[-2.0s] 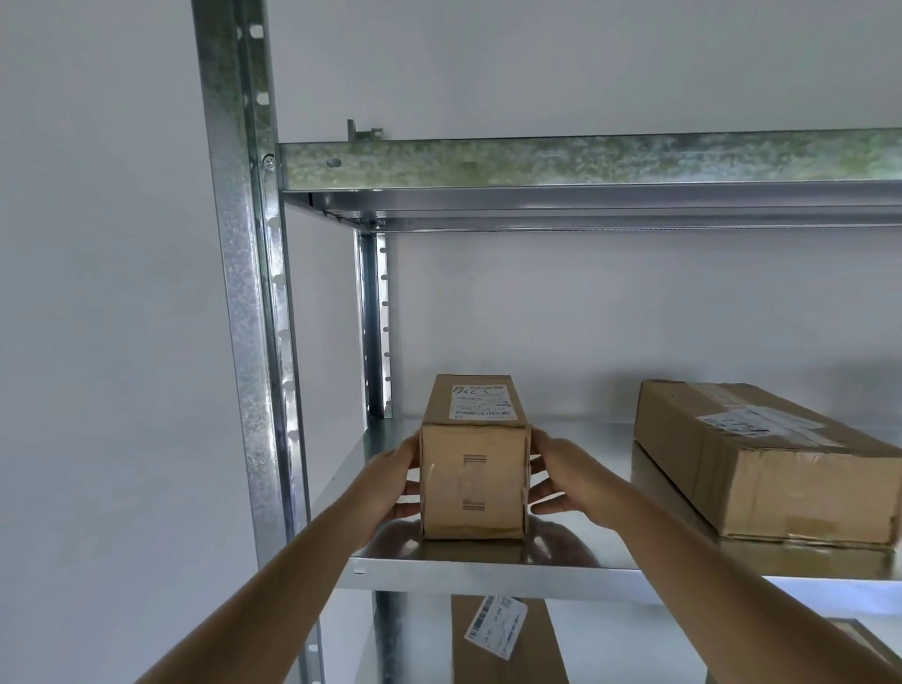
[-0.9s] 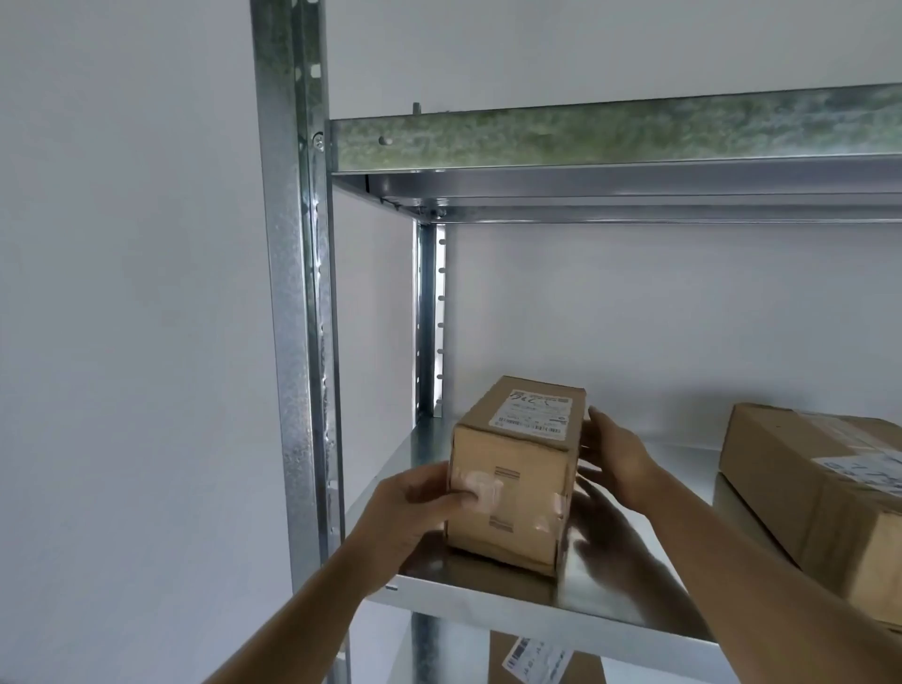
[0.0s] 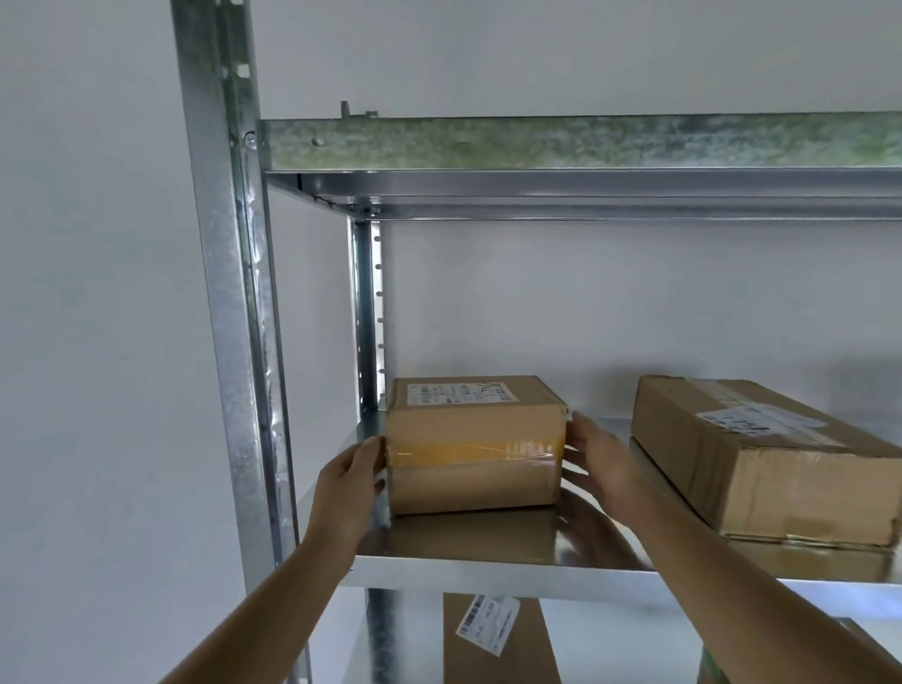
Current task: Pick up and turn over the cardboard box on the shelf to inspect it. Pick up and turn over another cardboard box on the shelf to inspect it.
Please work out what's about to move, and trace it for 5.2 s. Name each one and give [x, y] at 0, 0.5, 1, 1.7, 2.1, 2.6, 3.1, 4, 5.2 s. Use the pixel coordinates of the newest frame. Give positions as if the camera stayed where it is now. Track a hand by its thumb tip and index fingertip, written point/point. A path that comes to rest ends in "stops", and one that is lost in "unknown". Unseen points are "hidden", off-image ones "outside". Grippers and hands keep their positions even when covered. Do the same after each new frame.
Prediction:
small narrow cardboard box with yellow tape: [475, 444] [477, 445] [489, 450] [447, 456] [450, 455] [450, 455] [478, 456] stops
cardboard box with label marked 7786: [765, 460] [765, 460] [765, 460] [765, 460] [765, 460] [765, 460] [765, 460] [765, 460] [765, 411]
left hand: [377, 439]/[395, 446] [409, 458]/[407, 449] [432, 427]/[434, 414] [401, 432]/[418, 451] [396, 439]/[418, 452] [392, 432]/[406, 444] [523, 413]/[516, 388] [689, 405]/[650, 383] [767, 478]/[725, 442]
right hand: [577, 416]/[548, 430] [547, 402]/[527, 413] [556, 490]/[538, 483] [503, 447]/[481, 435] [502, 449]/[480, 442] [511, 453]/[498, 455] [665, 421]/[667, 415] [861, 410]/[837, 398] [896, 478]/[824, 442]

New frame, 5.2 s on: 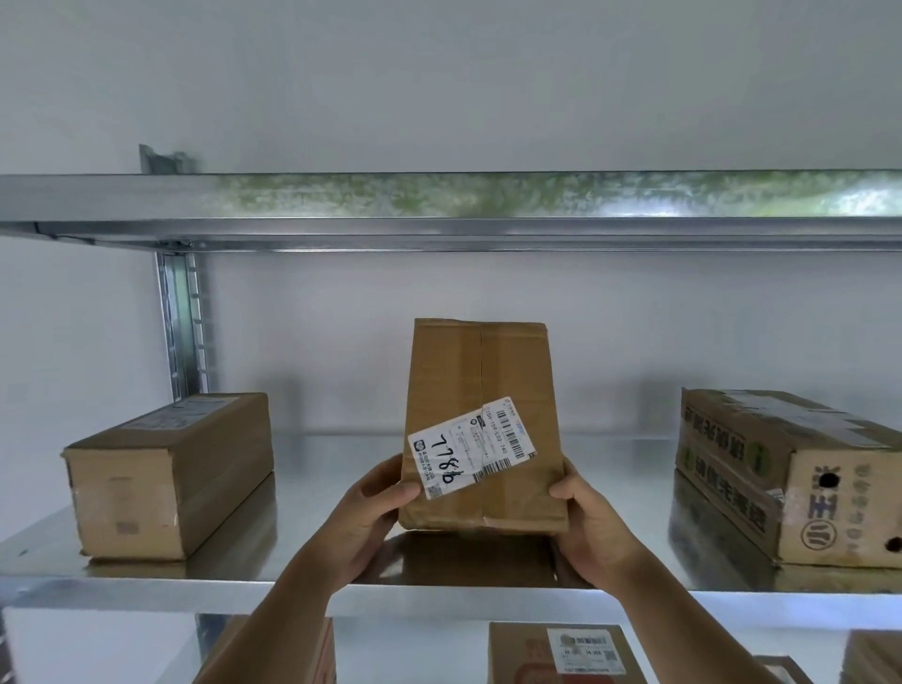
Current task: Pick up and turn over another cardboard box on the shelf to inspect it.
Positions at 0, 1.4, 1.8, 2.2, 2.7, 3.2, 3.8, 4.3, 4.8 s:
left hand: [428, 490]/[431, 457] [401, 467]/[415, 446] [426, 473]/[427, 447] [418, 467]/[410, 442] [426, 473]/[440, 453] [428, 471]/[445, 454] [416, 480]/[430, 461] [394, 469]/[405, 455] [401, 452]/[419, 456]
right hand: [538, 486]/[520, 454] [554, 448]/[519, 448] [550, 454]/[533, 442] [552, 451]/[520, 452] [525, 464]/[505, 446] [523, 466]/[505, 446] [549, 444]/[537, 446] [556, 449]/[528, 456] [554, 452]/[535, 451]

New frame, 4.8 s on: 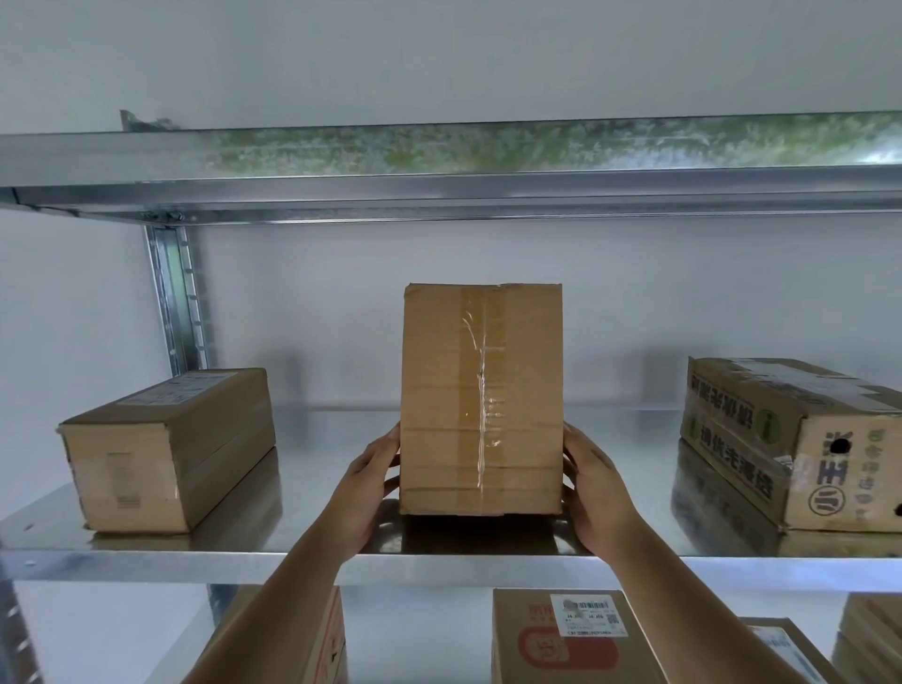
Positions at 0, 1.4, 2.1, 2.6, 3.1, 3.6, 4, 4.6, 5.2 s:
left hand: [402, 424]/[420, 428] [425, 440]/[431, 414] [423, 439]/[435, 418] [418, 405]/[442, 407] [421, 406]/[435, 411] [422, 399]/[440, 398] [423, 408]/[442, 407] [435, 345]/[453, 376] [422, 358]/[451, 391]
right hand: [558, 422]/[538, 422] [531, 447]/[512, 421] [518, 461]/[506, 426] [521, 404]/[506, 412] [534, 417]/[508, 402] [530, 436]/[507, 415] [522, 410]/[502, 394] [539, 371]/[506, 382] [538, 370]/[505, 389]

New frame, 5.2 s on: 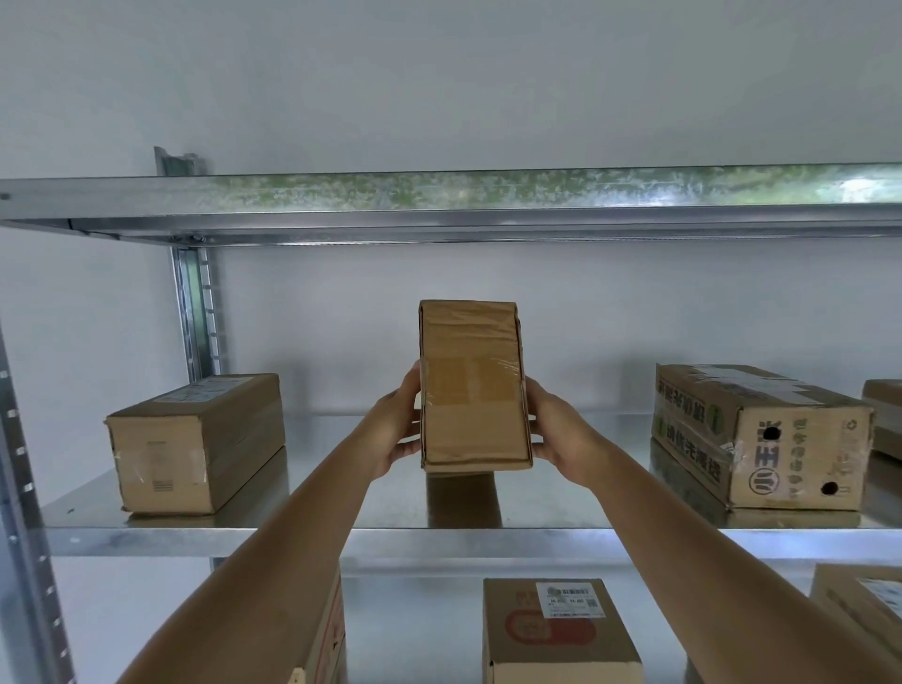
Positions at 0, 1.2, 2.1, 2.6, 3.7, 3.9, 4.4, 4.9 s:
cardboard box with label marked 7786: [474, 386] [472, 422] [475, 443] [473, 446] [472, 448] [484, 426] [473, 426] [463, 431]
left hand: [419, 360]/[444, 389] [388, 378]/[451, 391] [421, 396]/[424, 430] [440, 407]/[425, 432] [440, 409]/[428, 431] [437, 410]/[428, 424] [437, 359]/[438, 419] [442, 363]/[425, 400]
right hand: [517, 370]/[489, 387] [503, 372]/[489, 390] [491, 405]/[511, 418] [497, 415]/[513, 429] [510, 389]/[508, 433] [507, 352]/[509, 400] [476, 357]/[495, 372] [457, 366]/[478, 389]

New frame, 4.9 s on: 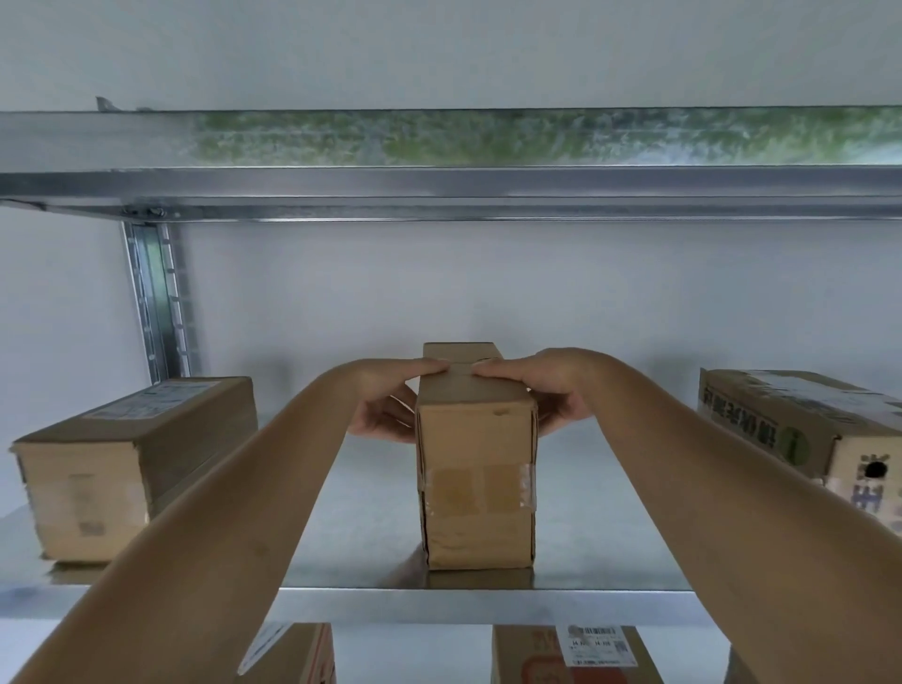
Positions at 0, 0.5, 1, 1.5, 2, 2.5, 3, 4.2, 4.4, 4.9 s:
cardboard box with label marked 7786: [476, 456] [476, 458] [474, 456] [496, 451] [493, 473] [492, 474] [492, 476] [473, 457] stops
left hand: [450, 371]/[428, 415] [452, 376]/[439, 407] [447, 370]/[438, 406] [424, 401]/[426, 403] [445, 411]/[433, 449] [458, 433]/[433, 453] [454, 441]/[435, 449] [465, 359]/[446, 408] [468, 379]/[445, 407] [462, 382]/[442, 404]
right hand: [469, 375]/[494, 401] [473, 381]/[489, 397] [478, 362]/[492, 403] [517, 395]/[542, 446] [510, 426]/[540, 432] [517, 436]/[543, 450] [518, 443]/[537, 452] [489, 373]/[512, 395] [484, 371]/[507, 412] [486, 385]/[500, 409]

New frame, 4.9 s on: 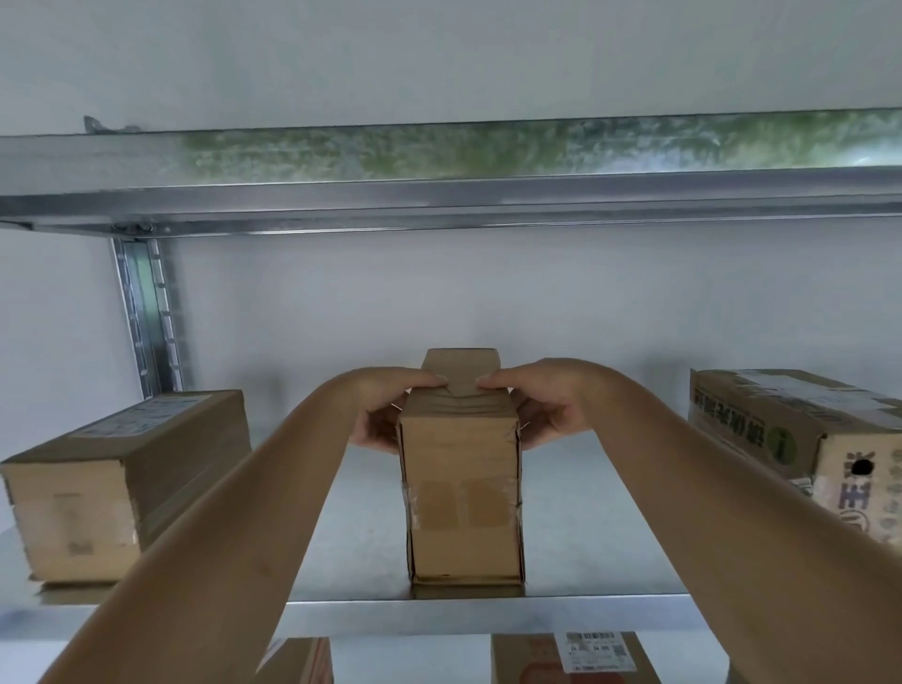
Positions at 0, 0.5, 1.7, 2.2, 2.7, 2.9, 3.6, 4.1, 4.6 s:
cardboard box with label marked 7786: [462, 468] [462, 467] [477, 444] [477, 443] [471, 425] [472, 430] [472, 436] stops
left hand: [451, 390]/[432, 412] [454, 383]/[440, 408] [400, 345]/[421, 398] [452, 306]/[419, 364] [451, 320]/[428, 371] [449, 323]/[428, 368] [452, 329]/[432, 368] [379, 378]/[410, 400] [394, 458]/[429, 472]
right hand: [474, 392]/[490, 415] [473, 383]/[496, 415] [518, 419]/[508, 412] [496, 298]/[515, 346] [482, 322]/[505, 362] [483, 324]/[503, 363] [483, 327]/[502, 361] [545, 382]/[520, 413] [514, 466]/[493, 468]

